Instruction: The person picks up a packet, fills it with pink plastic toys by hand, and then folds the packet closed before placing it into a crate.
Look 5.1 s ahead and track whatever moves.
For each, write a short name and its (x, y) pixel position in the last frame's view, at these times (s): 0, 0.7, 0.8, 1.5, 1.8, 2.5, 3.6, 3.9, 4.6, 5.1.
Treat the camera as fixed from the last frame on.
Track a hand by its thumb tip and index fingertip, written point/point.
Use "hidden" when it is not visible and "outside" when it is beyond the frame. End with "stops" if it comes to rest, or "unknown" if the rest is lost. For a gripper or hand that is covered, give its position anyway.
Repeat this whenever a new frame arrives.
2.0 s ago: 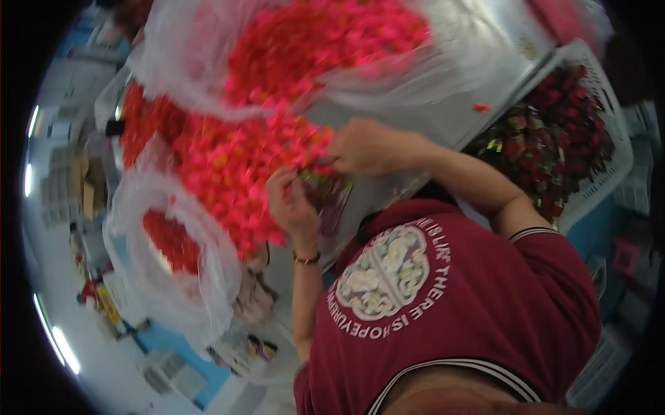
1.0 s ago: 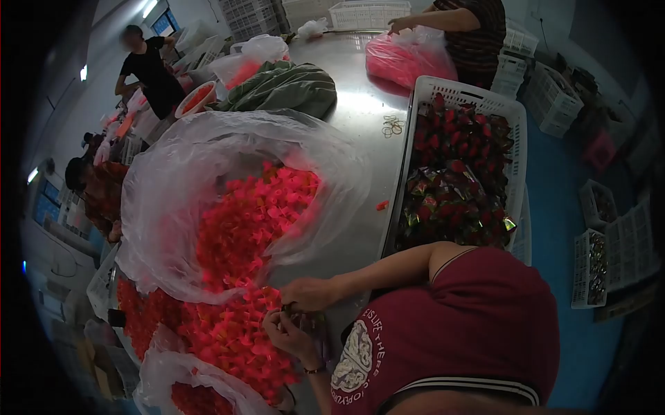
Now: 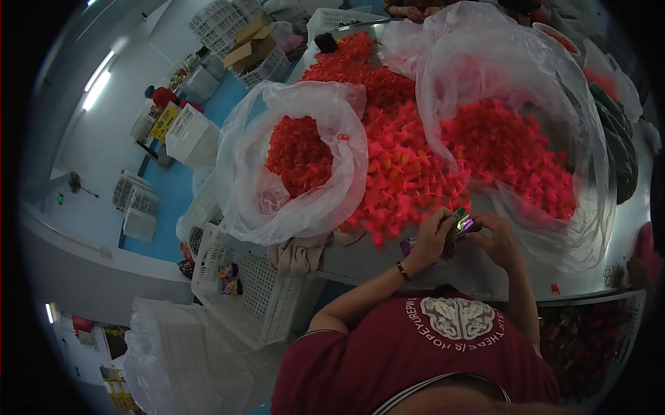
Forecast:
purple and green foil packet: (459, 226) (462, 227) (463, 227) (464, 233) (501, 236) (472, 220) (526, 226) (600, 298) (584, 319) (588, 327)
left hand: (451, 218)/(452, 221) (458, 217)/(462, 220) (459, 217)/(464, 219) (462, 219)/(465, 220) (448, 209)/(455, 207) (473, 227)/(475, 215) (472, 249)/(476, 241) (463, 240)/(468, 234) (442, 249)/(446, 238) (446, 244)/(445, 240)
right hand: (474, 236)/(475, 228) (474, 231)/(480, 228) (475, 230)/(481, 228) (482, 229)/(482, 228) (506, 216)/(505, 215) (491, 218)/(496, 201) (526, 214)/(527, 210) (605, 311)/(604, 308) (575, 320)/(575, 322) (469, 231)/(469, 217)

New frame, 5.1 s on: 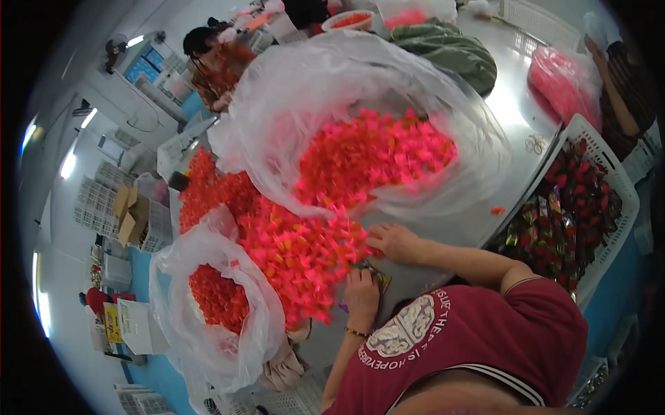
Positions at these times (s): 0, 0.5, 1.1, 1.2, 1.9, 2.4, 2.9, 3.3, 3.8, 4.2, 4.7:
pink and orange plastic toy: hidden (369, 251) (375, 255) (376, 255) (390, 260) (389, 263) (388, 267) (386, 267) (386, 256) (371, 256) (367, 264)
right hand: (381, 251)/(370, 242) (383, 253)/(380, 245) (385, 261)/(381, 251) (386, 262)/(382, 252) (395, 256)/(389, 247) (400, 262)/(397, 256) (401, 266)/(398, 257) (399, 268)/(397, 261) (401, 257)/(402, 252) (384, 259)/(383, 256) (381, 264)/(382, 259)

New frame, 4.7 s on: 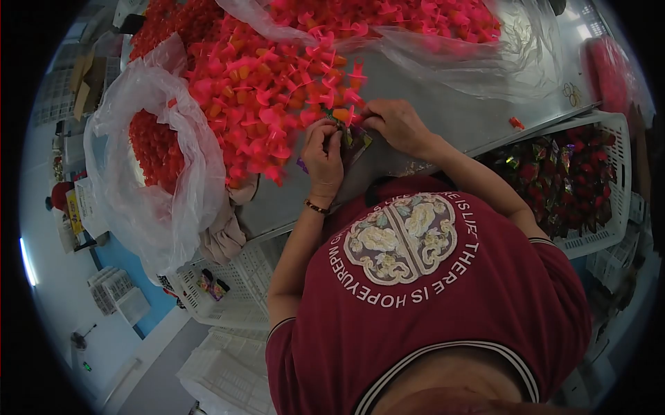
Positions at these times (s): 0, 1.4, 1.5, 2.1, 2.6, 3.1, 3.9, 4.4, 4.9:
purple and green foil packet: (351, 140) (354, 137) (352, 140) (353, 134) (372, 117) (358, 106) (383, 108) (382, 101) (347, 90)
left hand: (337, 132)/(334, 131) (348, 123)/(346, 121) (348, 123)/(345, 122) (339, 116)/(338, 116) (340, 101)/(325, 78) (367, 112)/(365, 103) (367, 115)/(373, 102) (372, 111)/(374, 96) (340, 104)/(340, 101)
right hand: (366, 121)/(369, 115) (356, 120)/(354, 113) (354, 123)/(352, 117) (364, 118)/(359, 112) (384, 92)/(381, 88) (382, 101)/(370, 88) (380, 88)/(371, 84) (386, 72)/(378, 71) (371, 97)/(364, 88)

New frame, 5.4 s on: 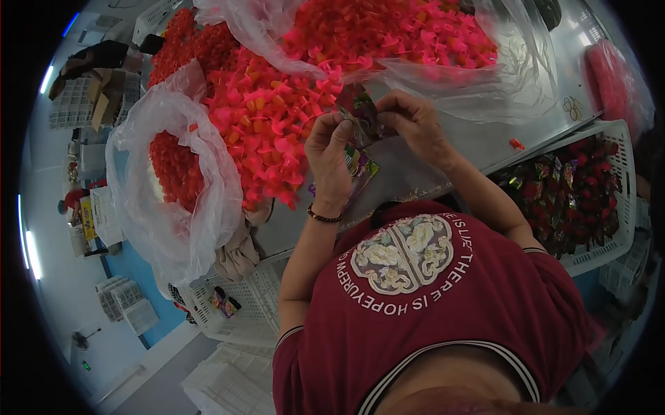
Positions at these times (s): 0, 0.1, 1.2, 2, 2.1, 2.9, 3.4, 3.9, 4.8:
purple and green foil packet: (362, 115) (364, 113) (367, 130) (376, 141) (379, 146) (384, 140) (430, 140) (589, 197) hidden
left hand: (344, 123)/(344, 115) (345, 123)/(344, 115) (354, 131)/(353, 131) (359, 136)/(355, 136) (365, 137)/(359, 135) (369, 139)/(368, 140) (382, 146)/(382, 146) (357, 158)/(355, 158) (360, 169)/(355, 156)
right hand: (382, 117)/(376, 113) (385, 116)/(379, 111) (369, 115)/(361, 105) (375, 128)/(376, 124) (379, 136)/(380, 134) (392, 124)/(391, 121) (443, 127)/(443, 118) (592, 205)/(599, 203) (565, 157)/(572, 153)

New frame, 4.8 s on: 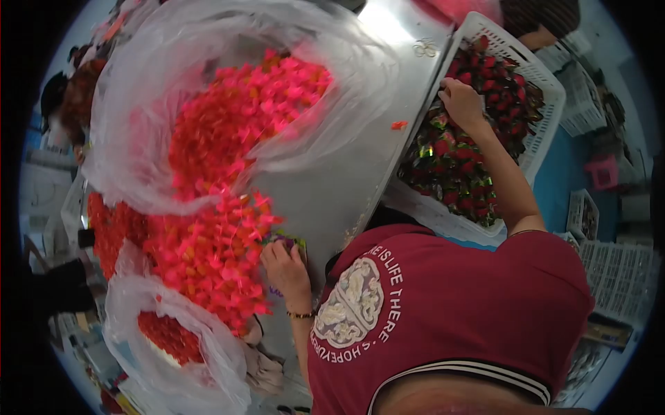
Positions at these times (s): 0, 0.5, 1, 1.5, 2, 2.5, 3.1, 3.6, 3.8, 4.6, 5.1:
purple and green foil packet: (289, 259) (289, 259) (289, 259) hidden hidden hidden hidden (299, 248) stops
left hand: (294, 249)/(282, 243) (289, 244)/(281, 243) (289, 251)/(283, 246) (290, 246)/(286, 241) (289, 251)/(285, 248) (291, 254)/(284, 248) (289, 254)/(275, 239) (275, 261)/(272, 261) stops
right hand: (443, 94)/(446, 86) (258, 191)/(246, 190) (279, 186)/(278, 182) (214, 300)/(217, 288) (228, 256)/(237, 259) (242, 255)/(246, 253) (275, 239)/(275, 233) (284, 235)/(285, 234) (289, 238)/(288, 233) (292, 239)/(292, 236) (292, 230)/(294, 227)

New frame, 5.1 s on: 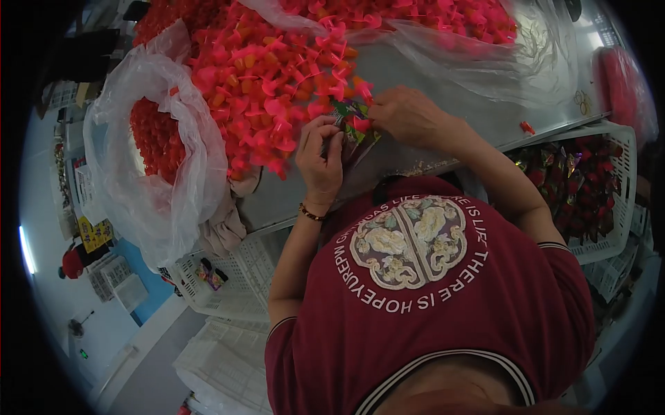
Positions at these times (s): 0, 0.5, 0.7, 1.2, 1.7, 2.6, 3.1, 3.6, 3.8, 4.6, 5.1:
purple and green foil packet: (355, 137) (360, 117) (358, 108) (356, 105) (363, 110) (357, 99) (370, 109) (378, 122) (383, 124) (554, 112) (575, 156)
left hand: (337, 132)/(334, 129) (360, 116)/(359, 112) (358, 104)/(354, 99) (351, 94)/(349, 92) (354, 86)/(361, 83) (333, 88)/(337, 90) (363, 93)/(356, 88) (368, 100)/(363, 98) (370, 98)/(370, 100) (335, 115)/(340, 112) (363, 143)/(361, 131)
right hand: (383, 120)/(384, 118) (382, 107)/(382, 105) (374, 94)/(365, 85) (364, 95)/(355, 84) (382, 93)/(367, 87) (382, 91)/(380, 81) (385, 91)/(384, 81) (377, 97)/(376, 91) (380, 95)/(378, 88) (571, 103)/(567, 102) (570, 158)/(572, 157)

